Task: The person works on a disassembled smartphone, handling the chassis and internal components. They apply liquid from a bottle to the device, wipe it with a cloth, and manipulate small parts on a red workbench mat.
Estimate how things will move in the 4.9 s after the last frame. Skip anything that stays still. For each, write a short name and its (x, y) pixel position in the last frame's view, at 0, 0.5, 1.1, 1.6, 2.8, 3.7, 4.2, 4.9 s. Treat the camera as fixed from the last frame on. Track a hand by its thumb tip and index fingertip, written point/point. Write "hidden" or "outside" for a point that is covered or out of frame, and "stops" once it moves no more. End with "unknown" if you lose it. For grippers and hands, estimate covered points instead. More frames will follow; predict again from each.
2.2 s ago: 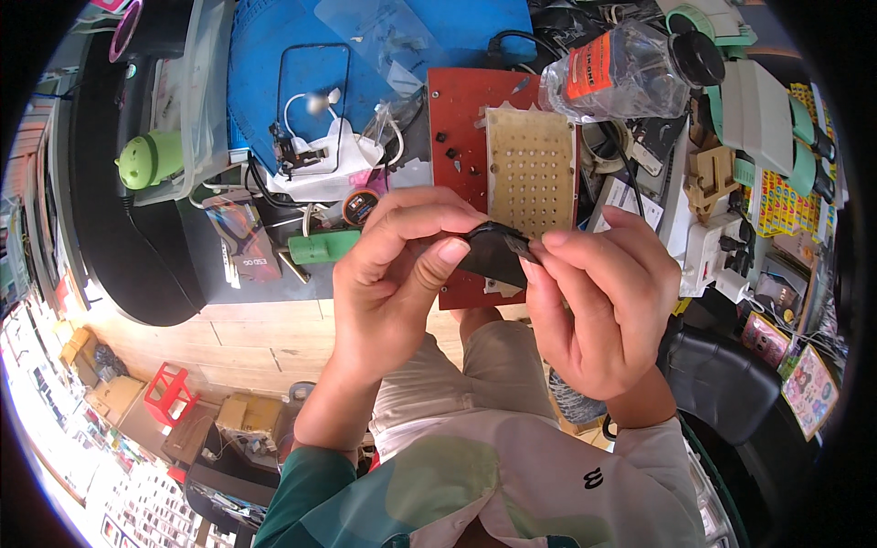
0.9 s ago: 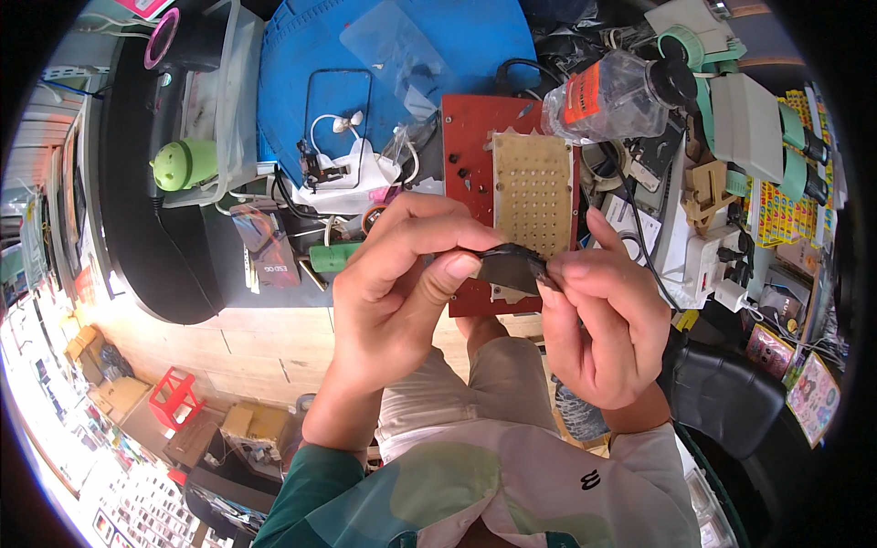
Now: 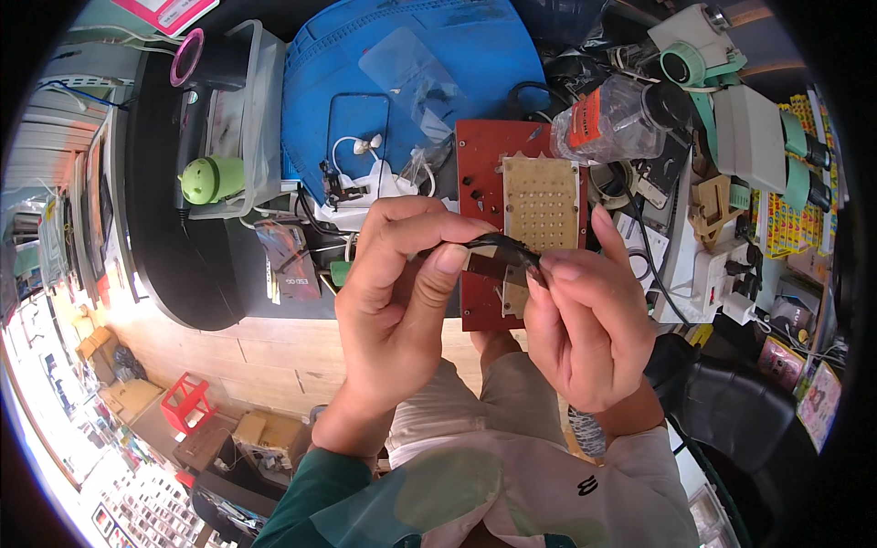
thin metal razor blade: (534, 271) (533, 263) (521, 247) (524, 247) (530, 257) (533, 260) (531, 265) (528, 274)
left hand: (462, 254)/(475, 227) (461, 249)/(473, 221) (453, 248)/(463, 219) (456, 248)/(463, 216) (457, 246)/(469, 220) (452, 237)/(471, 210) (487, 272)/(473, 214) (525, 306)/(478, 217)
right hand: (539, 281)/(554, 262) (540, 271)/(552, 263) (535, 263)/(547, 245) (535, 258)/(547, 250) (535, 270)/(550, 248) (536, 276)/(549, 252) (541, 281)/(549, 258) (541, 291)/(547, 267)

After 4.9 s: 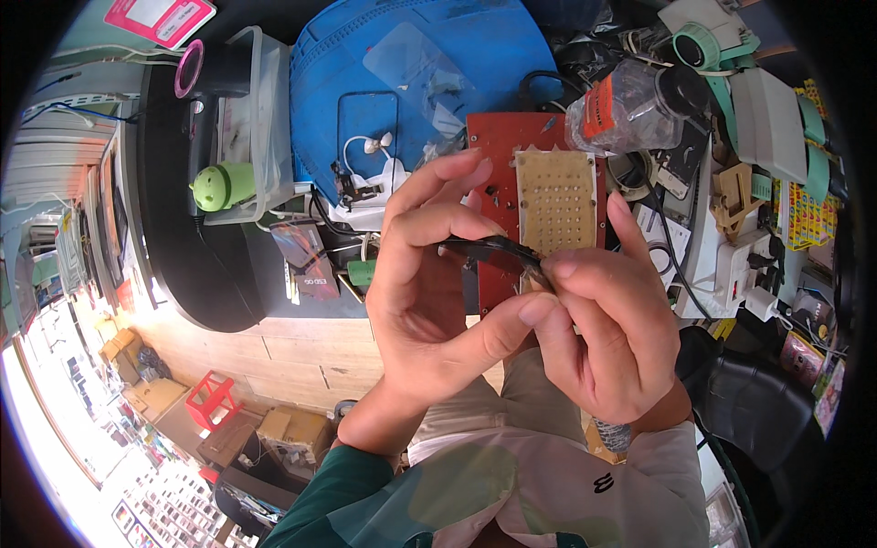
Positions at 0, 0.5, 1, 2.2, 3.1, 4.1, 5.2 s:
black smartphone screen panel: (502, 253) (504, 254) (508, 253) (522, 238) (528, 223) hidden hidden
thin metal razor blade: (541, 275) (538, 278) (547, 269) hidden hidden hidden (435, 279)
left hand: (538, 310)/(487, 218) (535, 295)/(487, 223) (534, 280)/(486, 221) (493, 218)/(460, 170) (507, 184)/(487, 142) (346, 376)/(329, 354) (403, 387)/(396, 378)
right hand: (555, 292)/(561, 269) (552, 296)/(563, 274) (558, 290)/(571, 267) (458, 291)/(478, 266) (470, 379)/(464, 362) (443, 316)/(444, 318) (433, 283)/(436, 281)

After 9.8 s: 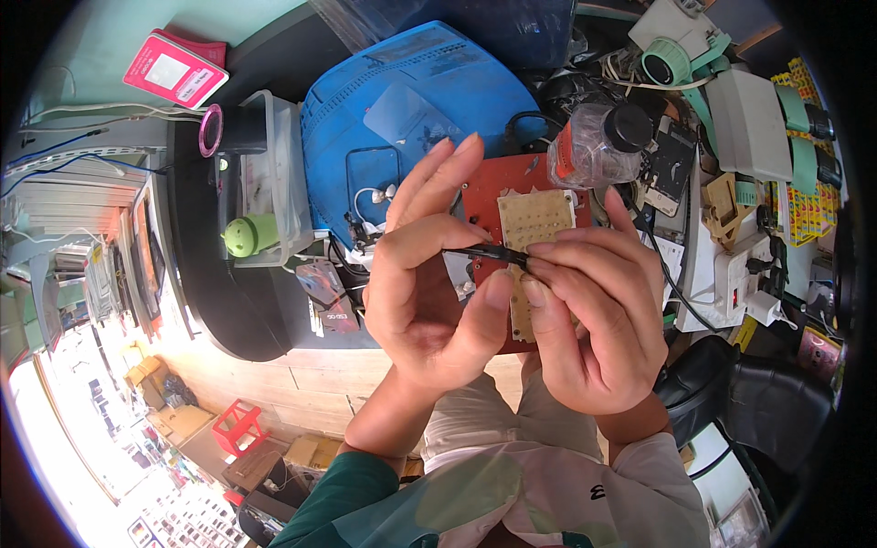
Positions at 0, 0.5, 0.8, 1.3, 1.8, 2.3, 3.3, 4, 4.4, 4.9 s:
black smartphone screen panel: (499, 255) (499, 259) (499, 257) (488, 256) (482, 258) (474, 258) (461, 258) (460, 254) (459, 252) (470, 239)
thin metal razor blade: hidden hidden hidden (523, 290) (490, 280) hidden hidden hidden hidden hidden
clear bottle with orange label and black cap: (596, 147) (596, 147) (596, 147) (596, 147) (596, 147) (600, 143) (421, 176) (410, 173) (445, 146) (650, 172)
left hand: (502, 273)/(468, 223) (502, 273)/(468, 227) (527, 301)/(472, 227) (514, 302)/(456, 228) (461, 282)/(421, 221) unknown
right hand: (547, 283)/(542, 263) (543, 290)/(543, 270) (541, 290)/(541, 271) (526, 290)/(526, 268) (638, 217)/(698, 151) (589, 189)/(623, 122) (543, 115)/(432, 123) (534, 105)/(433, 116) (561, 110)/(464, 65) (697, 259)/(705, 84)

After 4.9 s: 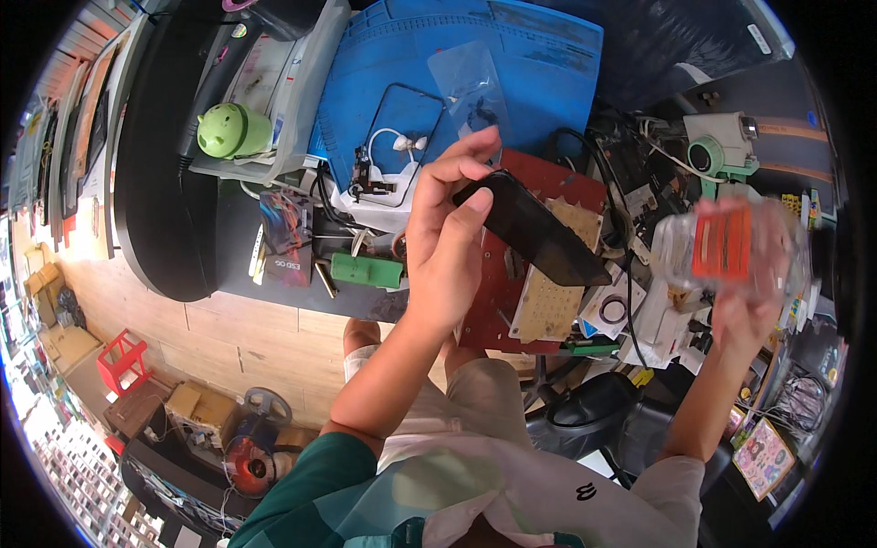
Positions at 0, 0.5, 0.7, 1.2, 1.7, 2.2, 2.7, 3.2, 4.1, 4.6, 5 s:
black smartphone screen panel: (534, 230) (557, 228) (577, 243) (586, 245) (590, 238) (585, 237) (588, 237) (590, 249) (605, 248) (598, 248) (596, 229)
thin metal razor blade: hidden hidden hidden (514, 275) (523, 274) (505, 263) (493, 272) (587, 381) (691, 237) (696, 253) (687, 216)
clear bottle with orange label and black cap: (724, 247) (406, 398) (298, 355) (242, 310) (199, 270) stops
left hand: (478, 192)/(484, 169) (527, 187)/(521, 167) (565, 199)/(560, 166) (572, 203)/(566, 174) (573, 196)/(565, 166) (581, 187)/(571, 157) (585, 194)/(574, 156) (579, 200)/(573, 171) (595, 222)/(593, 198) (596, 212)/(591, 187) (595, 182)/(592, 160)
right hand: (718, 311)/(750, 200) (400, 425)/(402, 368) (298, 373)/(289, 323) (208, 296)/(200, 248) (460, 284)/(500, 268) (454, 275)/(495, 260) (465, 291)/(484, 282) (557, 359)/(573, 355) (624, 256)/(647, 241) (627, 266)/(638, 250) (633, 232)/(645, 219)

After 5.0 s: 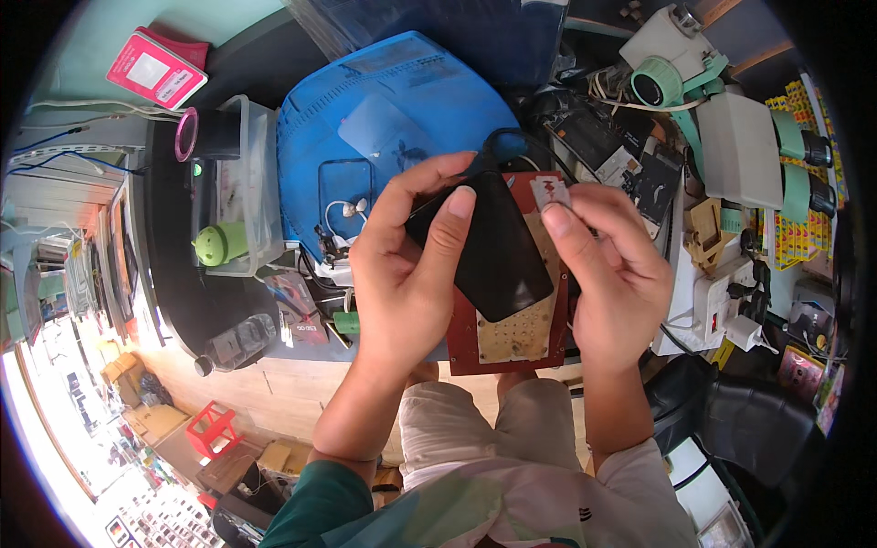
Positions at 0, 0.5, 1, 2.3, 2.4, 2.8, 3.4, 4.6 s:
black smartphone screen panel: (491, 244) (499, 246) (501, 246) (499, 259) (502, 262) (500, 258) (496, 255) (503, 250)
thin metal razor blade: (551, 193) (536, 194) (542, 195) (553, 223) (560, 227) (587, 221) (587, 225) (631, 213)
left hand: (465, 196)/(464, 172) (459, 202)/(475, 188) (459, 205)/(472, 176) (457, 227)/(457, 195) (462, 230)/(462, 198) (439, 220)/(441, 193) (430, 218)/(433, 191) (461, 215)/(447, 191)
right hand: (550, 227)/(563, 205) (540, 229)/(552, 208) (541, 229)/(553, 213) (532, 268)/(547, 239) (532, 272)/(552, 242) (549, 264)/(568, 226) (547, 266)/(568, 214) (622, 233)/(615, 218)

